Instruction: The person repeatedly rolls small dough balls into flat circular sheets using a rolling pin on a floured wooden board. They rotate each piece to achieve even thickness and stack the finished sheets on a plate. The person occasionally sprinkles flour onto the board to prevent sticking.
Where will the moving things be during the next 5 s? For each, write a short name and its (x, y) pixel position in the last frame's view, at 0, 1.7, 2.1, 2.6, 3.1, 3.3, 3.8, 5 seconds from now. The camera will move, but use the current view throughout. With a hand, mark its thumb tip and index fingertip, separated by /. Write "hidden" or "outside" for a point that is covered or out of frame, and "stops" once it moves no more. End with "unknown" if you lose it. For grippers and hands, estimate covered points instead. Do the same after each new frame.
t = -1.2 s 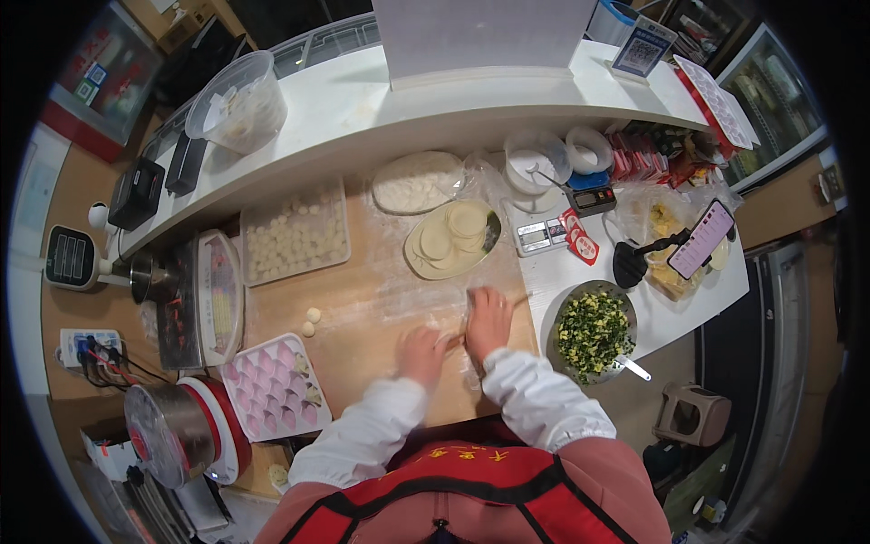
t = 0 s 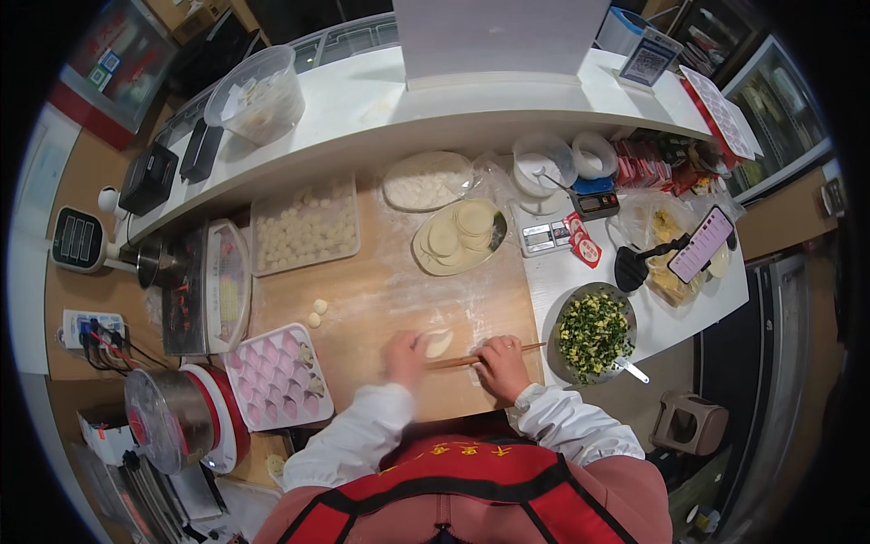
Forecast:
wooden rolling pin: (469, 360) (463, 327) (458, 336) (462, 352) (470, 272) (468, 287) (454, 355) (445, 353)
piece of dough: (436, 343) (426, 338) (443, 339) (446, 262) (442, 232) stops
left hand: (429, 340)/(425, 339) (419, 333)/(414, 333) (435, 339)/(431, 336) (428, 291)/(422, 276) (499, 357)/(495, 337) (447, 325)/(435, 298) (345, 317)/(340, 308) (408, 331)/(401, 319)
right hand: (476, 371)/(478, 357) (480, 304)/(485, 292) (459, 337)/(468, 320) (475, 357)/(476, 344) (504, 297)/(506, 288) (500, 311)/(502, 300) (478, 359)/(475, 349) (469, 358)/(471, 345)

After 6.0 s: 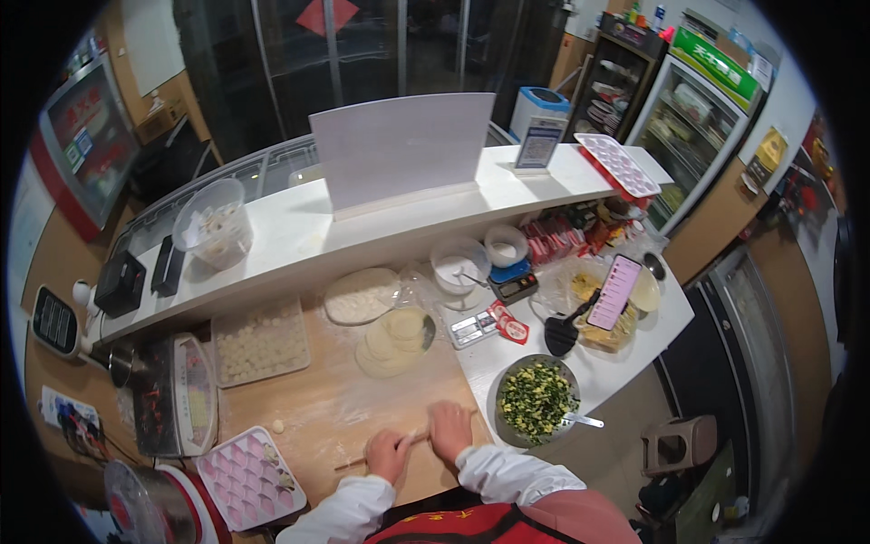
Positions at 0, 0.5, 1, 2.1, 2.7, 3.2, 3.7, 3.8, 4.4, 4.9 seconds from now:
wooden rolling pin: (406, 441) (410, 443) (416, 425) (422, 447) (410, 425) (408, 425) (412, 423) (415, 432) (422, 453) (420, 448)
piece of dough: (406, 439) (411, 439) hidden (406, 446) (395, 434) (385, 435) (412, 435) (412, 438) (397, 449) (387, 450)
left hand: (412, 430)/(404, 433) (410, 430)/(401, 435) (412, 432)/(403, 435) (404, 442)/(396, 443) (393, 440)/(385, 440) (380, 427)/(374, 427) (406, 427)/(400, 427) (400, 431)/(395, 432) (386, 437)/(380, 436) (375, 441)/(371, 443)
right hand: (429, 411)/(427, 400) (430, 412)/(428, 401) (433, 405)/(431, 391) (427, 415)/(422, 402) (420, 407)/(417, 393) (416, 404)/(418, 392) (422, 405)/(426, 393) (430, 415)/(432, 404) (440, 427)/(436, 415) (441, 419)/(437, 410)

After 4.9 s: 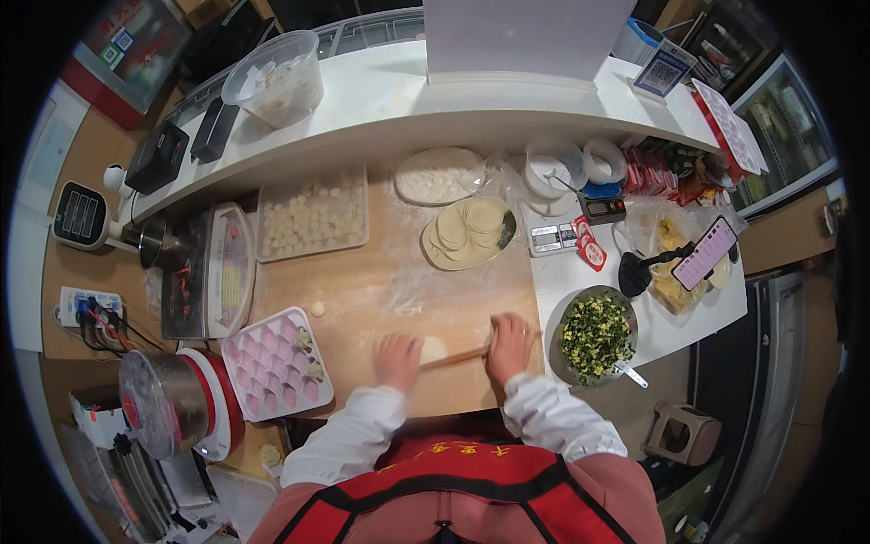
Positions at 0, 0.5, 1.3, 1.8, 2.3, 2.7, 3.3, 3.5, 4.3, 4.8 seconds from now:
wooden rolling pin: (465, 355) (462, 368) (451, 355) (453, 357) (454, 356) (454, 353) (444, 321) (446, 344) (451, 342) (455, 338)
piece of dough: (431, 351) (437, 348) (451, 228) stops
piece of dough: (318, 309) (318, 309) (318, 309) hidden hidden hidden hidden (458, 342) (459, 342) hidden
left hand: (420, 339)/(414, 340) (424, 341)/(418, 340) (370, 287)/(351, 268) (404, 312)/(383, 287) (423, 295)/(410, 267) (398, 300)/(395, 293) (459, 322)/(453, 317) (462, 330)/(457, 326) (459, 329)/(451, 329) (457, 331)/(448, 332)
right hand: (495, 329)/(493, 318) (467, 373)/(470, 358) (476, 359)/(478, 345) (477, 360)/(479, 345) (477, 358)/(479, 344) (476, 355)/(478, 343) (487, 305)/(492, 291) (484, 318)/(483, 304) (481, 308)/(481, 298) (485, 307)/(486, 294)

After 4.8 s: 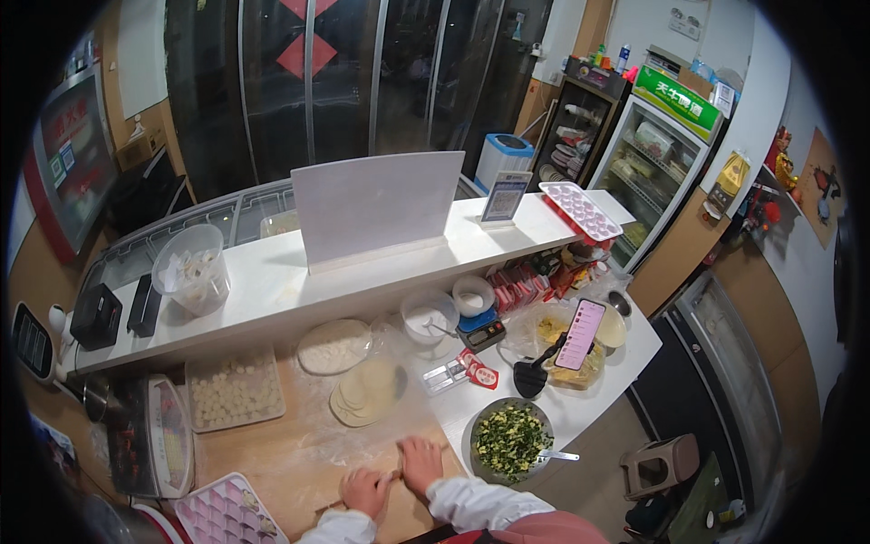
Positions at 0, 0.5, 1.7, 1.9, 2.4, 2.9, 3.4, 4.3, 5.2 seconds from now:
wooden rolling pin: (385, 480) (383, 467) (386, 464) (397, 486) (394, 482) (384, 462) (384, 488) (391, 494) (368, 484)
piece of dough: hidden hidden hidden (380, 485) (372, 485) (363, 482) (382, 485) (366, 495) (360, 490)
left hand: (385, 474)/(378, 477) (387, 477)/(380, 479) (378, 481)/(372, 482) (374, 483)/(369, 483) (362, 479)/(355, 479) (355, 475)/(348, 472) (370, 480)/(365, 477) (350, 487)/(346, 490) (353, 480)/(350, 475)
right hand: (404, 448)/(401, 438) (406, 452)/(405, 438) (398, 448)/(396, 435) (398, 453)/(394, 441) (397, 454)/(393, 442) (395, 439)/(395, 429) (393, 481)/(395, 467) (411, 470)/(406, 460) (396, 475)/(397, 464)

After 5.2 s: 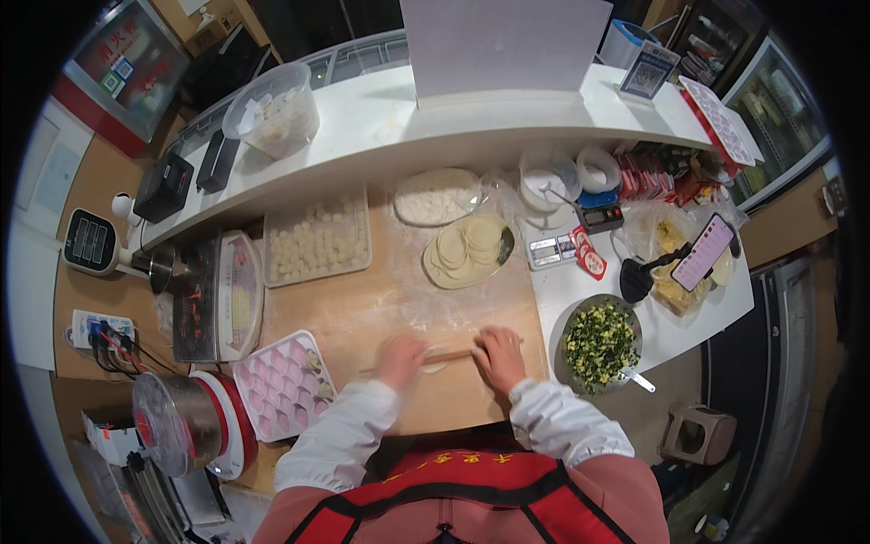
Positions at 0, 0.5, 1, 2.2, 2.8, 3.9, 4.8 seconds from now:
wooden rolling pin: (443, 356) (445, 364) hidden (461, 281) (461, 281) (460, 282) (468, 283)
piece of dough: (432, 360) (445, 247) (453, 269) hidden hidden hidden hidden
oval metal plate of dumpling wrappers: (468, 250) (468, 250) (472, 288) (502, 376) stops
pink compartment dumpling tray: (284, 386) (284, 386) (284, 386) (284, 386) (284, 386) (390, 391) (400, 387)
left hand: (428, 348)/(426, 343) (447, 298)/(449, 297) (426, 302)/(428, 298) (438, 363)/(415, 343) (364, 387)/(344, 384) (356, 400)/(336, 384) (374, 290)/(391, 286)
right hand: (474, 351)/(479, 339) (486, 368)/(488, 357) (502, 335)/(501, 327) (539, 306)/(538, 295) (529, 308)/(526, 296) (467, 288)/(466, 271) (599, 453)/(597, 454)

